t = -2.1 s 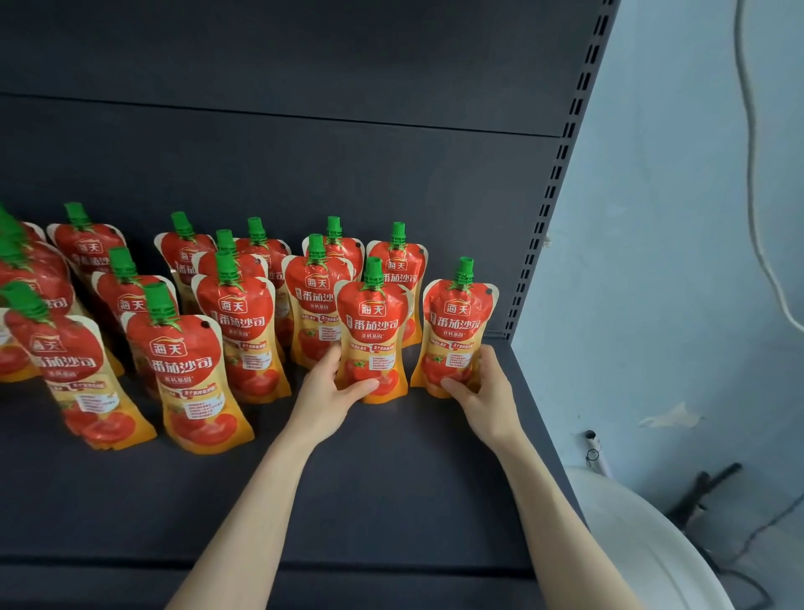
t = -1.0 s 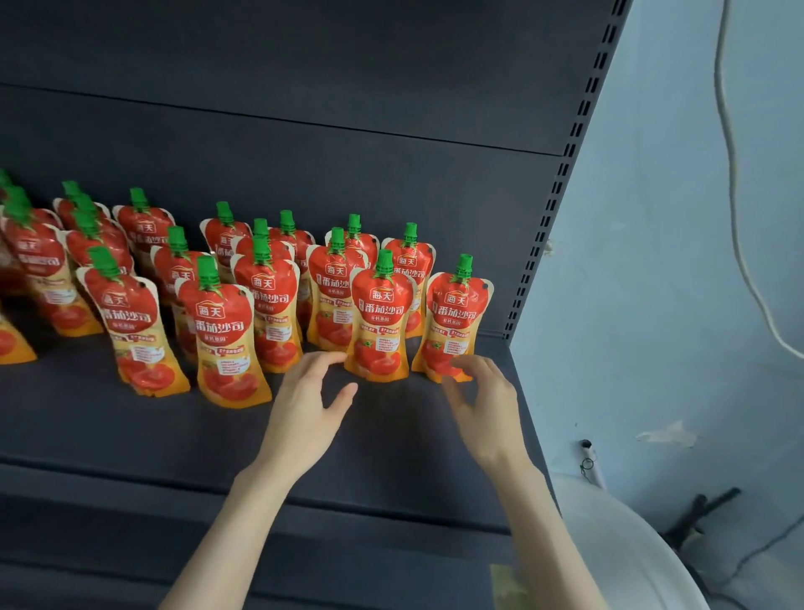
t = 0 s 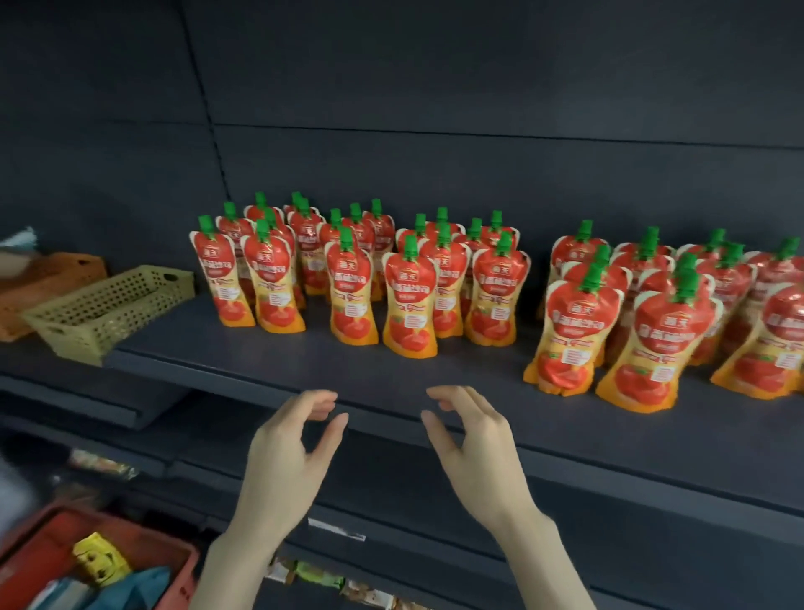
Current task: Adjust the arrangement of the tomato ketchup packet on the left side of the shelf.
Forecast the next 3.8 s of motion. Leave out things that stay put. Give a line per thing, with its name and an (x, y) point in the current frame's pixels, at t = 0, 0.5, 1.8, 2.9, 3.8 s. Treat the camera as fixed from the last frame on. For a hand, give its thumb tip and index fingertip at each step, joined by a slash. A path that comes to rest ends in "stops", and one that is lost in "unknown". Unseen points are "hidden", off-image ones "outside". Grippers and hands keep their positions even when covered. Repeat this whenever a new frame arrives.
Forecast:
red ketchup pouch with green cap: (298, 213) (298, 213) (298, 213) (294, 219) (318, 216)
left hand: (345, 420)/(343, 397) (214, 321)/(204, 300) (205, 273)/(202, 253) (262, 196)/(268, 199) (276, 195)/(281, 197)
right hand: (426, 410)/(424, 386) (275, 304)/(282, 286) (249, 272)/(280, 257) (289, 199)/(294, 195) (311, 198)/(313, 198)

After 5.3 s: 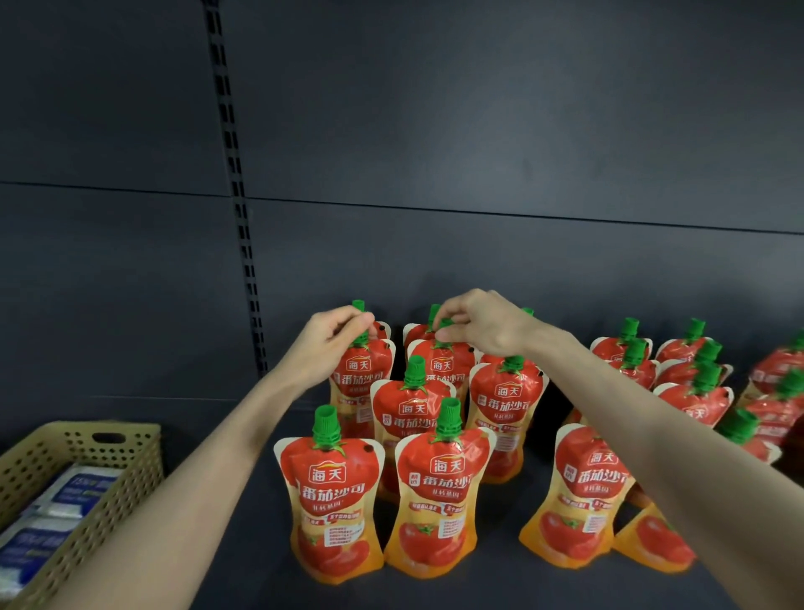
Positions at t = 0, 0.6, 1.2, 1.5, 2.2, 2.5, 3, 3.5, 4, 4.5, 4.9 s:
red ketchup pouch with green cap: (332, 506) (332, 506) (332, 506) (332, 506) (343, 496) (348, 451) (357, 441) (357, 441) (355, 443) stops
red ketchup pouch with green cap: (410, 415) (410, 415) (410, 415) (410, 415) (436, 405) (451, 398) stops
left hand: (370, 314)/(377, 335) (366, 320)/(373, 338) (366, 322)/(376, 329) (341, 316)/(349, 304) (350, 399)/(368, 398) (354, 359)/(368, 358) (364, 356)/(377, 354) (363, 360)/(373, 357) (363, 359)/(372, 358) (350, 359)/(345, 330) (463, 437)/(448, 388)
right hand: (433, 331)/(430, 328) (429, 330)/(424, 330) (430, 330)/(429, 315) (433, 318)/(435, 308) (439, 365)/(431, 352) (454, 360)/(443, 345) (452, 358)/(444, 342) (452, 360)/(441, 345) (451, 358)/(442, 344) (482, 362)/(480, 339) (575, 431)/(569, 393)

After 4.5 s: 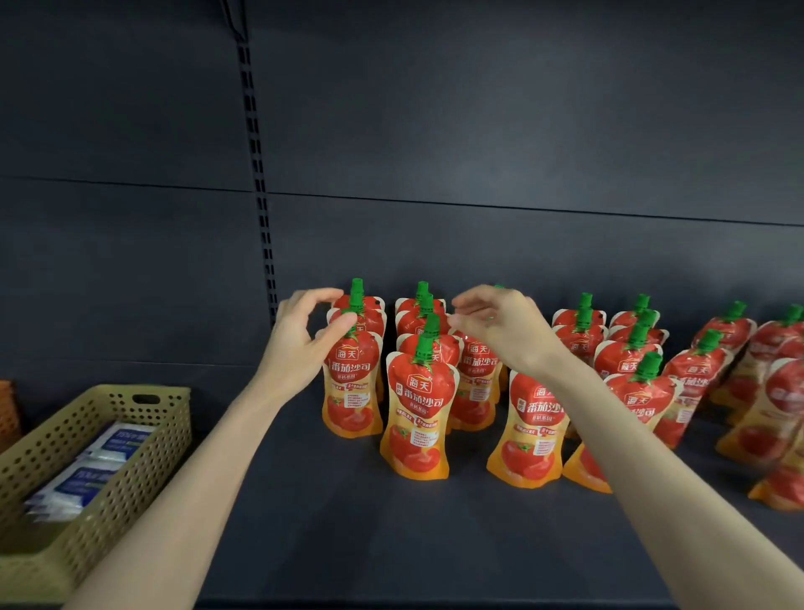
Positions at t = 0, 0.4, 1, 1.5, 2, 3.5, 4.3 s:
red ketchup pouch with green cap: (418, 413) (421, 416) (366, 425) (352, 416) (351, 415) (347, 414) (348, 399)
red ketchup pouch with green cap: (533, 425) (533, 424) (448, 434) (434, 417) (431, 414) (430, 418) (444, 402)
left hand: (349, 313)/(346, 292) (434, 370)/(425, 336) (375, 389)/(356, 350) (361, 449)/(351, 422) (359, 449)/(346, 420) (355, 455)/(328, 420) (492, 350)/(493, 340)
right hand: (449, 314)/(450, 299) (520, 365)/(518, 339) (433, 375)/(449, 331) (415, 431)/(443, 393) (421, 452)/(438, 420) (423, 457)/(442, 418) (578, 339)/(570, 336)

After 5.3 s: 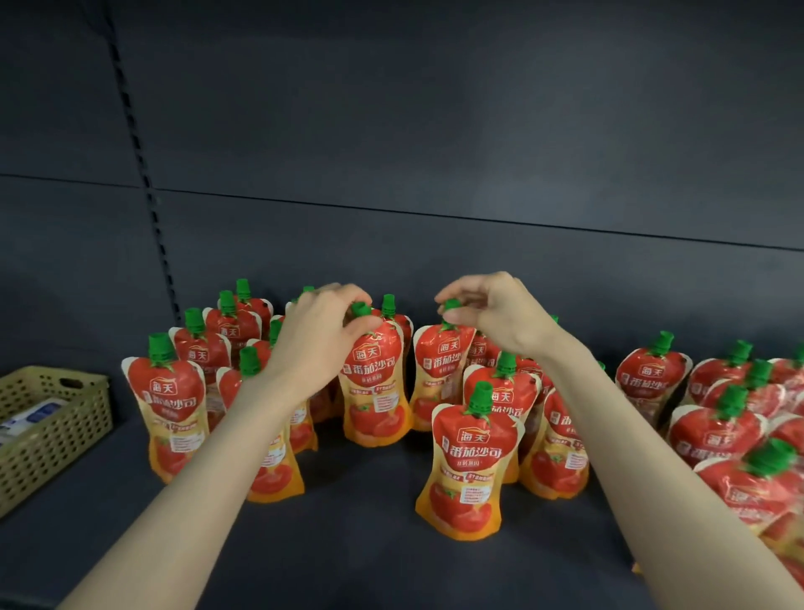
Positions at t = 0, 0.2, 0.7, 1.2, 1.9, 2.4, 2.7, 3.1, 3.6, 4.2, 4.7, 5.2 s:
red ketchup pouch with green cap: (373, 380) (348, 402) (189, 534) (185, 531) (138, 467) (146, 457) (146, 459) (142, 460) (141, 460) (130, 460) stops
red ketchup pouch with green cap: (441, 371) (414, 380) (306, 502) (302, 510) (239, 467) (241, 468) (239, 471) (238, 472) (237, 472) (226, 473) stops
red ketchup pouch with green cap: (469, 469) (469, 469) (469, 469) (469, 469) (469, 469) (469, 469) (469, 469) (469, 469) (469, 469) (469, 469) (469, 469) (404, 441)
left hand: (381, 312)/(369, 290) (354, 319)/(340, 293) (200, 428)/(213, 387) (203, 563)/(202, 517) (140, 511)/(133, 471) (141, 513)/(148, 465) (141, 514)/(148, 464) (135, 515)/(142, 464) (137, 516)/(142, 465) (108, 582)/(113, 546) (420, 508)/(410, 462) (407, 466)/(398, 435)
right hand: (444, 312)/(434, 299) (417, 309)/(404, 294) (310, 408)/(300, 388) (284, 534)/(303, 502) (207, 519)/(249, 476) (214, 522)/(260, 479) (214, 526)/(259, 479) (213, 527)/(258, 482) (212, 529)/(258, 486) (268, 577)/(282, 553) (481, 487)/(499, 462) (483, 453)/(507, 425)

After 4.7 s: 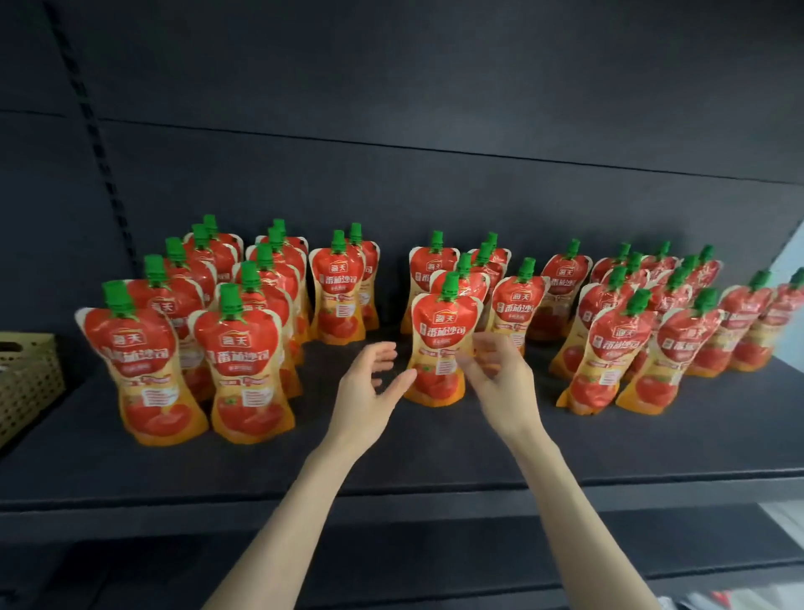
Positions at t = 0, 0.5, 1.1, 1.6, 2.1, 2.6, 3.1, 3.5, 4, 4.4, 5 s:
red ketchup pouch with green cap: (441, 348) (388, 339) (365, 329) (355, 324) (356, 322) (358, 332) stops
red ketchup pouch with green cap: (462, 289) (462, 289) (442, 322) (427, 319) stops
red ketchup pouch with green cap: (362, 265) (362, 265) (362, 265) (362, 265) (362, 265) (362, 265) (363, 253) (352, 242) (353, 237) (355, 231) (372, 280)
red ketchup pouch with green cap: (431, 277) (431, 277) (431, 277) (431, 277) (431, 277) (431, 277) (433, 271) (412, 273) stops
left hand: (415, 370)/(401, 344) (396, 352)/(384, 333) (381, 342)/(357, 321) (366, 337)/(340, 315) (373, 337)/(328, 305) (384, 228)/(375, 211) (364, 229)/(362, 217) (352, 225)/(351, 226) (355, 226)/(354, 228) (358, 228)/(357, 229) (365, 210)/(353, 218)
right hand: (458, 350)/(468, 334) (453, 336)/(469, 316) (436, 339)/(448, 321) (421, 336)/(432, 319) (433, 330)/(454, 297) (445, 235)/(446, 216) (427, 244)/(420, 229) (406, 235)/(403, 229) (404, 234)/(401, 229) (404, 234)/(399, 230) (408, 214)/(409, 213)

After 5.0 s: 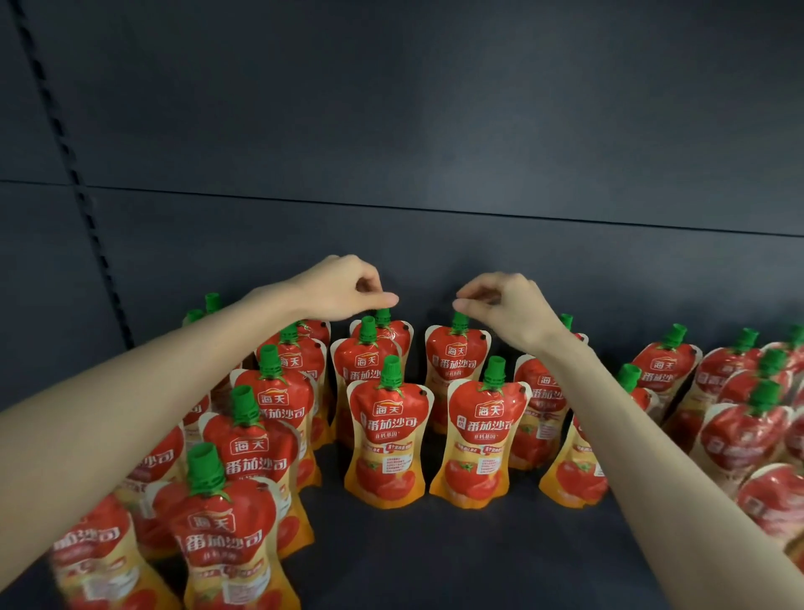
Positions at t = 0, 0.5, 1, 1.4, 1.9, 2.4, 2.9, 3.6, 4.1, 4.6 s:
red ketchup pouch with green cap: (387, 441) (387, 441) (387, 441) (387, 441) (387, 441) (387, 441) (360, 550) (403, 575) (401, 461) (383, 445)
red ketchup pouch with green cap: (480, 441) (479, 442) (500, 436) (544, 497) (520, 498) (528, 497) stops
red ketchup pouch with green cap: (363, 370) (369, 362) (422, 282) (487, 378) (430, 441) (472, 521) (535, 532) (534, 530) (529, 528) (503, 494)
left hand: (400, 294)/(384, 300) (386, 323)/(376, 322) (421, 192)/(414, 184) (498, 242)/(483, 220) (430, 330)/(428, 308) (478, 397)/(477, 373) outside/(397, 559) outside (433, 513)/(410, 465) (408, 520)/(376, 474)
right hand: (455, 297)/(456, 293) (468, 384)/(467, 358) (495, 380)/(522, 384) (540, 425)/(536, 412) (505, 423)/(509, 417) (496, 517)/(495, 459) (533, 556)/(536, 509) (531, 592)/(532, 540) (521, 590)/(528, 535) (495, 544)/(504, 489)

